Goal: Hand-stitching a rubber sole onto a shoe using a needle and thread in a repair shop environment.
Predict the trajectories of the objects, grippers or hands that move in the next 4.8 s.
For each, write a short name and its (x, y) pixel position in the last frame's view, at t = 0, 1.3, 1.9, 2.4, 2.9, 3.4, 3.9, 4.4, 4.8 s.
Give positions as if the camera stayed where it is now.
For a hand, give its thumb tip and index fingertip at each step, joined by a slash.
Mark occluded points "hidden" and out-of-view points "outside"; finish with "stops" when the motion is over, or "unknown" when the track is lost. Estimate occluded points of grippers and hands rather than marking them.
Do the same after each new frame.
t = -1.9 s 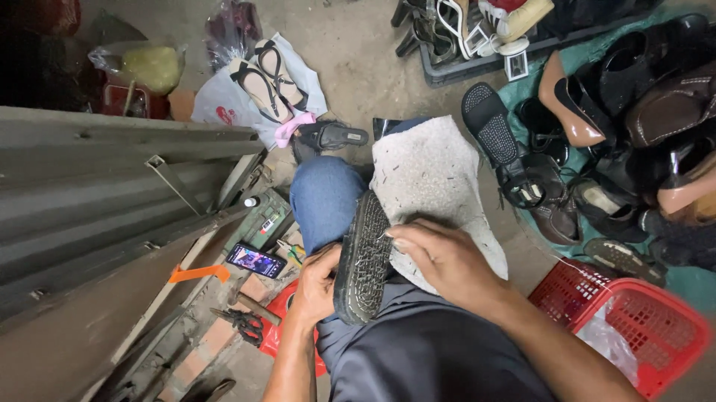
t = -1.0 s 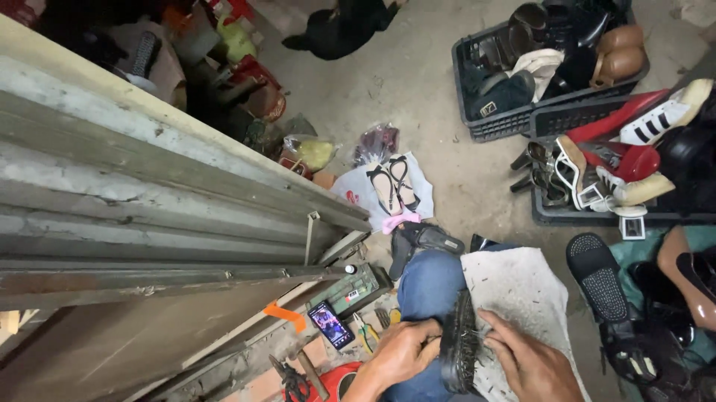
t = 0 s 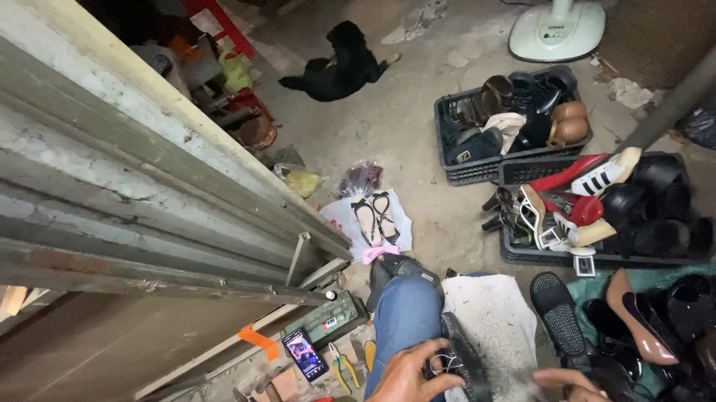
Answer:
black rubber-soled sandal: (467, 357) (490, 346) (491, 352) (486, 343) (485, 346) (484, 343) (484, 338) (480, 335) (477, 329)
wooden-handled stitching awl: (430, 370) hidden (415, 361) (449, 371) (470, 379) (461, 351) (389, 348) (320, 345) (454, 367)
white stitching thread: (445, 363) (397, 363) (398, 357) (398, 351) (406, 349) (396, 348) (442, 348) (410, 331) (401, 333)
left hand: (460, 384)/(447, 349) (476, 383)/(474, 381) (427, 364)/(433, 355) (467, 358)/(466, 365) (478, 377)/(471, 381) (471, 345)/(463, 343) (416, 373)/(410, 385) (339, 336)/(334, 320) (459, 357)/(460, 366)
right hand: (556, 399)/(534, 377) (524, 385)/(527, 380) (526, 391)/(527, 401) (521, 378)/(522, 393) (513, 375)/(514, 388) (512, 374)/(514, 388) (518, 370)/(518, 392) (516, 369)/(516, 376) (500, 371)/(514, 382)

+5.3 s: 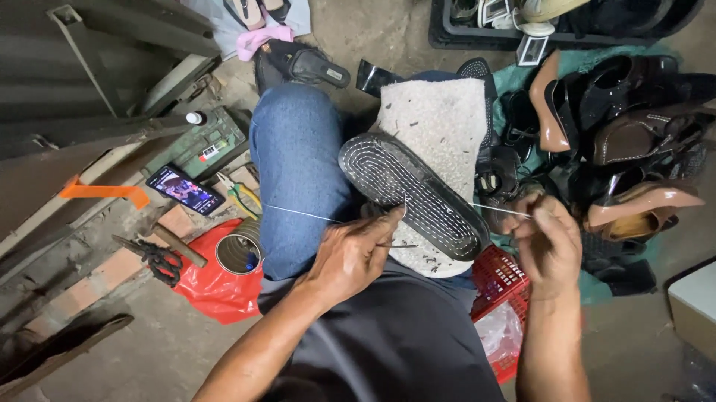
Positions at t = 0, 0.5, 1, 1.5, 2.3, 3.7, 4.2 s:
black rubber-soled sandal: (414, 197) (411, 197) (409, 199) (412, 195) (420, 193) (406, 213) (398, 219)
wooden-handled stitching awl: (387, 246) (386, 248) (394, 254) (400, 254) (393, 226) (368, 228) hidden
white stitching thread: (313, 216) (308, 216) (304, 215) (310, 217) (319, 219) (288, 220) hidden
left hand: (384, 231)/(402, 212) (389, 231)/(405, 212) (388, 230)/(406, 211) (393, 231)/(413, 214) (384, 245)/(408, 228) (368, 250)/(393, 218) (348, 238)/(361, 219)
right hand: (544, 214)/(541, 226) (452, 276)/(465, 213) (440, 277)/(445, 240) (454, 239)/(455, 250) (459, 233)/(461, 250) (424, 266)/(432, 247) (427, 290)/(426, 251)

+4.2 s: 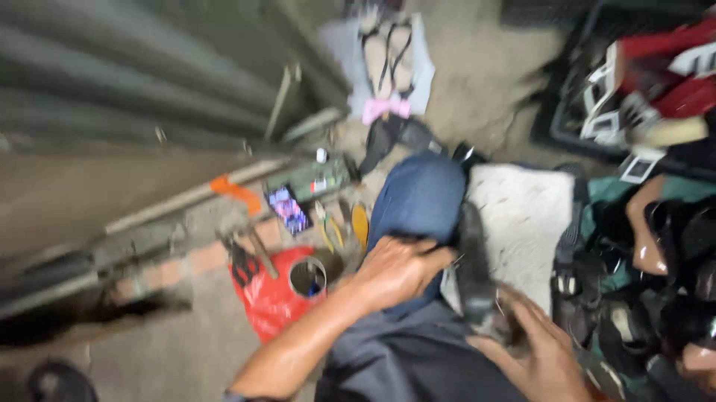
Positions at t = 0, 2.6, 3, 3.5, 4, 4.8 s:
black rubber-soled sandal: (474, 266) (456, 250) (483, 258) (479, 245) (510, 267) (503, 272)
white stitching thread: hidden hidden hidden hidden (468, 267) (406, 266)
left hand: (435, 268)/(451, 255) (436, 292)/(436, 266) (478, 305)/(467, 267) (466, 282)/(466, 285) (445, 267)/(449, 263) (492, 303)/(477, 304)
right hand: (490, 340)/(496, 302) (498, 277)/(492, 258) (495, 274)/(498, 254) (496, 273)/(508, 260) (540, 294)/(536, 308) (528, 308)/(522, 299)

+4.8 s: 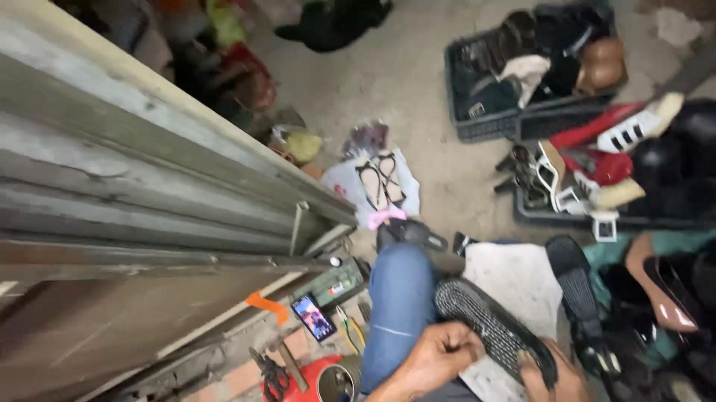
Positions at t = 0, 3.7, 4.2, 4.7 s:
black rubber-soled sandal: (494, 331) (471, 323) (476, 326) (480, 330)
white stitching thread: (394, 332) (388, 344) (382, 339) (369, 360)
left hand: (474, 357)/(460, 359) (458, 362)/(467, 346) (461, 359)/(472, 346) (458, 369)/(469, 349)

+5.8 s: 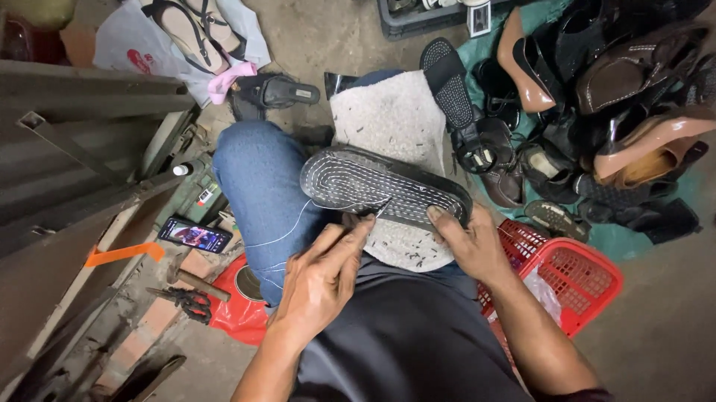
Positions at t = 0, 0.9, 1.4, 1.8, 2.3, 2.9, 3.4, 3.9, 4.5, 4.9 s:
black rubber-soled sandal: (386, 190) (383, 193) (363, 187) (365, 180) (382, 162) (434, 161) (493, 179) (483, 175) (459, 164) (454, 154)
wooden-handled stitching awl: (356, 221) (351, 216) (325, 210) (335, 205) (377, 213) (453, 218) (542, 242) (535, 236) (495, 220) (490, 209)
white stitching thread: (289, 229) (288, 227) (262, 230) (264, 230) (275, 222) (323, 209) (359, 210) (354, 193) (347, 195) (346, 202)
left hand: (354, 254)/(370, 221) (344, 253)/(366, 214) (338, 238)/(349, 198) (344, 222)/(356, 192) (177, 237)/(169, 225) (177, 227)/(132, 218) (145, 229)/(136, 220) (146, 236)/(130, 227) (255, 242)/(253, 235) (268, 246)/(268, 240)
right hand: (437, 215)/(437, 228) (421, 228)/(422, 221) (392, 227)/(396, 208) (395, 217)/(401, 203) (420, 193)/(413, 188) (476, 201)/(485, 161) (549, 229)/(530, 254) (530, 212)/(519, 240) (511, 202)/(500, 212) (510, 191)/(527, 150)

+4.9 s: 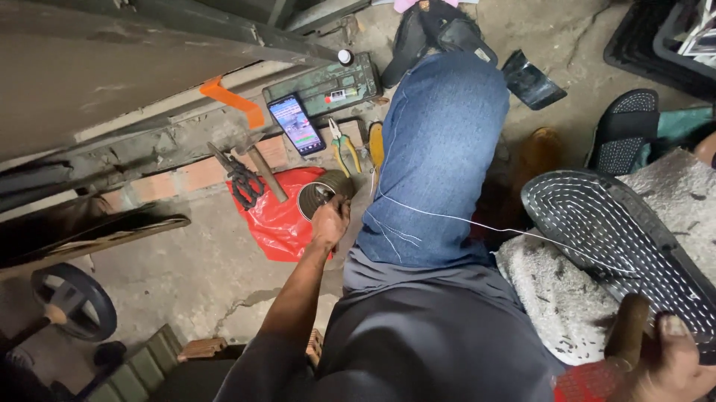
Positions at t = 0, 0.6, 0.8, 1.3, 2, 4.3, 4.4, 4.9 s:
black rubber-soled sandal: (622, 252) (623, 250) (624, 252) (630, 256) (595, 229) (602, 227) stops
wooden-handled stitching awl: (628, 329) (630, 329) (632, 331) (648, 338) (605, 296) (610, 284) stops
white stitching thread: (461, 220) (462, 223) (462, 225) (462, 225) (437, 245) (449, 227) stops
left hand: (344, 206)/(345, 200) (349, 210)/(349, 205) (350, 209)/(350, 205) (354, 211)/(355, 205) (361, 220)/(363, 207) outside (465, 395)/(505, 366) (484, 312)/(496, 291)
right hand: (673, 330)/outside (676, 328)/(699, 308) (676, 331)/(691, 315) (682, 330)/(645, 329) (653, 279)/(649, 277) (660, 285)/(650, 280) (657, 283)/(651, 283) (660, 284)/(663, 284)

